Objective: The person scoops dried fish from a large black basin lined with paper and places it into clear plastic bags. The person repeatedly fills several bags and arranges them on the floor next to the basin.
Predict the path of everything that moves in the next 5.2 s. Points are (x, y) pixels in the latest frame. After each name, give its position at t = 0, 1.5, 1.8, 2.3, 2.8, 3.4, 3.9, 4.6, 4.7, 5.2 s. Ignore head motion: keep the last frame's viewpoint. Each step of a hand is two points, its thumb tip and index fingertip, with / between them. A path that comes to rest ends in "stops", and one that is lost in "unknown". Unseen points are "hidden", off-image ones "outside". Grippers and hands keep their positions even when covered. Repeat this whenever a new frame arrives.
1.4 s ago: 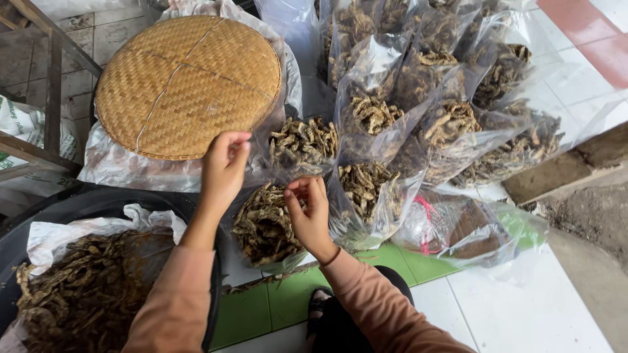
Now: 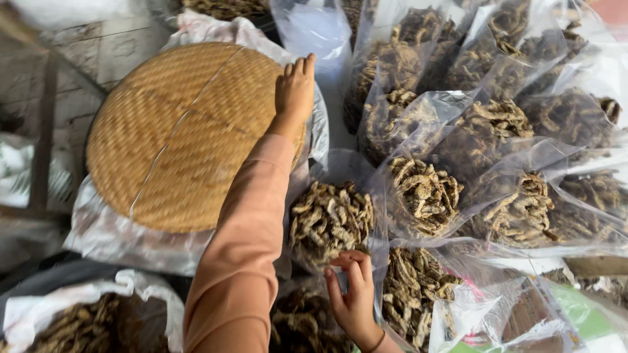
clear plastic bag: (314, 34) (314, 34) (321, 66) (315, 59) (338, 47) (287, 109) (304, 131) (285, 131) (252, 120) (180, 142)
clear plastic bag: hidden hidden hidden hidden hidden hidden hidden hidden (331, 187) (181, 280)
left hand: (304, 81)/(308, 57) (327, 88)/(321, 61) (326, 98)/(322, 96) (320, 93)/(318, 96) (283, 21)/(286, 21) (240, 119)/(237, 115) (273, 153)/(233, 158) (243, 131)/(240, 136) (211, 135)/(212, 142) (221, 184)/(157, 156)
right hand: (330, 271)/(334, 263) (349, 283)/(353, 279) (364, 283)/(351, 287) (346, 276)/(349, 285) (353, 306)/(359, 299) (350, 326)/(354, 321) (345, 327)/(350, 321) (354, 318)/(358, 315) (355, 320)/(359, 316) (351, 318)/(355, 311)

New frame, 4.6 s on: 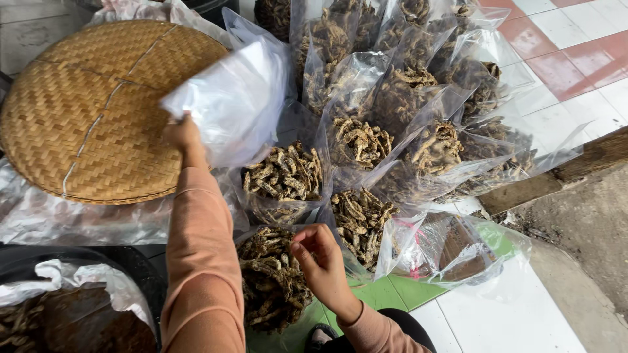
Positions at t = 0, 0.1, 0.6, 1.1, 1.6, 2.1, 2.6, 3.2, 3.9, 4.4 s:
clear plastic bag: (228, 103) (196, 92) (128, 102) (118, 103) (106, 90) (18, 97) outside (344, 276) outside outside
clear plastic bag: hidden (266, 105) (144, 150) stops
left hand: (186, 108)/(183, 114) (151, 110)/(152, 118) (165, 157)/(93, 126) (162, 153)/(128, 118) (95, 113)/(71, 98) outside outside outside/(279, 349) outside outside
right hand: (294, 245)/(297, 242) (294, 247)/(298, 243) (292, 249)/(295, 243) (288, 249)/(291, 243) (289, 246)/(291, 240) (289, 251)/(292, 246) (281, 260)/(285, 255) (368, 311)/(344, 287) outside/(446, 334) outside

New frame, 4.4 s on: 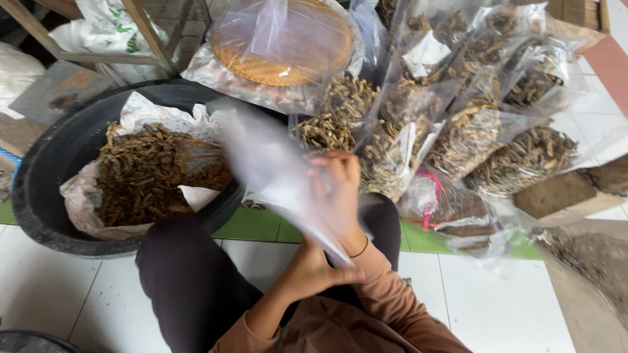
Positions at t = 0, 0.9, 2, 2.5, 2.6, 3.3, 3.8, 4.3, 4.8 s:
clear plastic bag: (280, 181) (249, 163) hidden hidden hidden (264, 233) (244, 320) (181, 337) outside
white cardboard piece with Happy logo: hidden hidden (532, 254) (540, 236) (555, 240) (400, 149) (279, 249) (259, 242) (235, 231)
left hand: (353, 271)/(318, 200) (238, 173)/(200, 156) unknown
right hand: (313, 176)/(317, 166) (299, 161)/(296, 158) (556, 254)/(561, 253) (560, 248)/(562, 246) (583, 263)/(581, 258) (373, 204)/(382, 188) (251, 303)/(253, 301) (235, 315)/(233, 311) (216, 314)/(212, 309)

